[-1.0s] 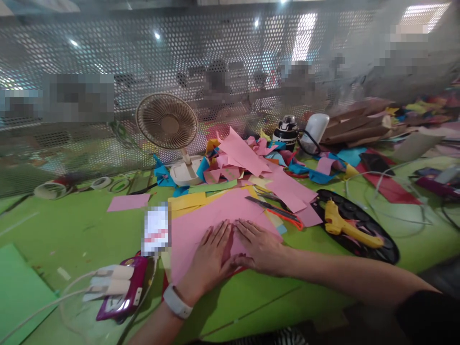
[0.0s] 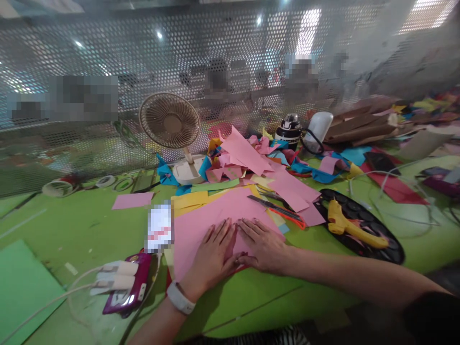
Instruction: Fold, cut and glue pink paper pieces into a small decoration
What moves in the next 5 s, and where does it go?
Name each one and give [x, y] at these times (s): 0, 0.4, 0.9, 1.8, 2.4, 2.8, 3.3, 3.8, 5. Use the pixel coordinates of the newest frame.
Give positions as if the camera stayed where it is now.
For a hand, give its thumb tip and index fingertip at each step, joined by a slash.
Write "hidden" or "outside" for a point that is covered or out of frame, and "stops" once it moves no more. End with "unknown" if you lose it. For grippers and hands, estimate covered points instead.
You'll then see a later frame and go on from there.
small folded pink paper: [239, 240] [233, 247] [234, 251] [243, 248] [240, 248] [244, 247] [244, 247] [231, 251] [222, 258]
right hand: [239, 263]/[237, 228] [246, 262]/[242, 226] [258, 258]/[254, 225] [261, 250]/[260, 222] [230, 238]/[243, 236] [256, 231]/[268, 230] [237, 236]/[250, 233] [237, 237]/[252, 233] [238, 234]/[240, 226]

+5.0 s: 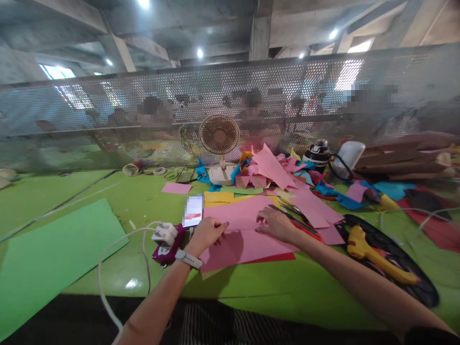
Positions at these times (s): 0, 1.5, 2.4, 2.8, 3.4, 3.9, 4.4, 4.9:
small folded pink paper: [241, 243] [242, 227] [243, 228] [242, 226] [246, 219] stops
left hand: [230, 223]/[224, 238] [244, 214]/[240, 224] [243, 215]/[241, 221] [242, 214]/[241, 218] [248, 220]/[253, 224] [251, 221]/[254, 228] [251, 221]/[255, 222] [253, 220]/[255, 222]
right hand: [257, 229]/[260, 223] [260, 234]/[245, 228] [255, 244]/[241, 241] [253, 242]/[243, 243] [252, 226]/[250, 224] [253, 224]/[253, 213] stops

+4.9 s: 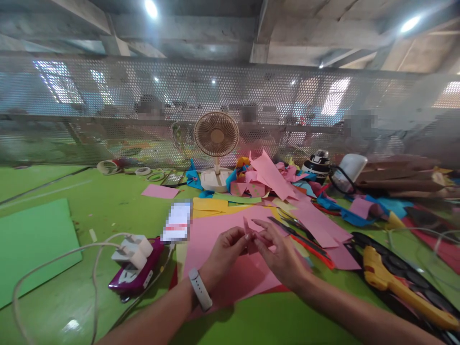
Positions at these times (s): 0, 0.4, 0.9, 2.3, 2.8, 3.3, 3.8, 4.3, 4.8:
small folded pink paper: [249, 234] [249, 234] [247, 224] [250, 226] [245, 232] stops
left hand: [255, 236]/[257, 239] [254, 236]/[257, 239] [243, 224]/[246, 224] [243, 225]/[245, 224] [256, 238]/[257, 239] stops
right hand: [256, 241]/[253, 223] [256, 240]/[254, 222] [265, 228]/[269, 208] [265, 225]/[261, 229] [262, 229]/[259, 236] [268, 221]/[264, 222] [257, 236]/[259, 242] [269, 218]/[267, 221] [262, 229]/[264, 236]

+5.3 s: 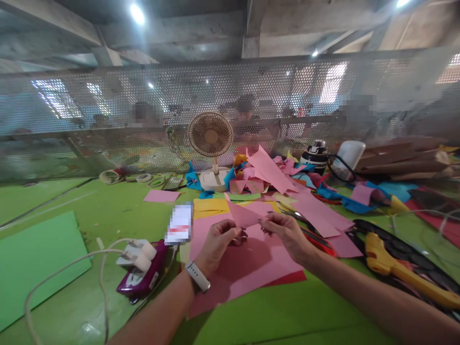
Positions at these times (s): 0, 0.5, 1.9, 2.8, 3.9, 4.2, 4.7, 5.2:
black-handled scissors: [299, 218] [299, 218] [300, 217] [305, 218] [307, 223] [311, 223] [308, 234] [309, 232]
left hand: [241, 228]/[242, 231] [239, 224]/[239, 224] [240, 221]/[238, 221] [239, 222]/[238, 221] [238, 223]/[238, 218] [237, 222]/[238, 219] [239, 223]/[241, 221] [239, 224]/[241, 222]
right hand: [261, 222]/[262, 227] [269, 222]/[258, 218] [315, 226]/[312, 228] [324, 228]/[319, 225] [337, 241]/[318, 231] [336, 234]/[320, 224] [325, 248]/[322, 244] [323, 246]/[322, 237]

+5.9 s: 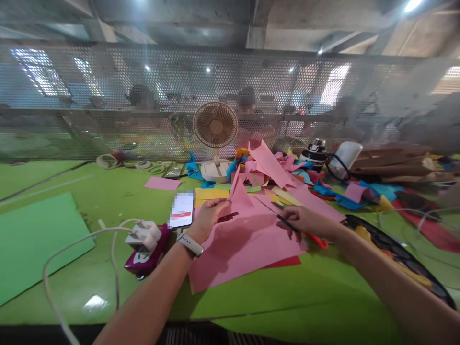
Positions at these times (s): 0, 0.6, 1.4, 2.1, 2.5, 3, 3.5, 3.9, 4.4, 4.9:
small folded pink paper: [240, 196] [243, 199] [243, 201] [243, 200] [244, 200] [248, 205] [251, 207] stops
black-handled scissors: [280, 218] [277, 228] [275, 228] [275, 227] [275, 226] [274, 227] stops
left hand: [232, 202]/[232, 204] [236, 207]/[238, 208] [237, 208]/[239, 211] [237, 207]/[238, 210] [237, 207]/[238, 210] [240, 210]/[243, 213] stops
right hand: [278, 229]/[284, 227] [276, 239]/[282, 237] [274, 235]/[283, 239] [274, 237]/[283, 237] [275, 237]/[283, 237] [274, 237]/[282, 238] stops

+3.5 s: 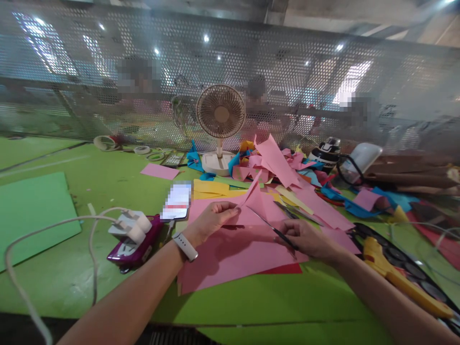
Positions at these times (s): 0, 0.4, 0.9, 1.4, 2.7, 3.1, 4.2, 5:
black-handled scissors: [274, 229] [272, 230] [272, 229] [272, 229] [272, 229] [271, 229] [271, 229] [304, 207]
right hand: [273, 238]/[282, 243] [272, 238]/[279, 243] [272, 238]/[280, 244] [273, 238]/[281, 244] [271, 236]/[280, 243] [271, 236]/[280, 243] [271, 237]/[278, 243] [304, 213]/[310, 217]

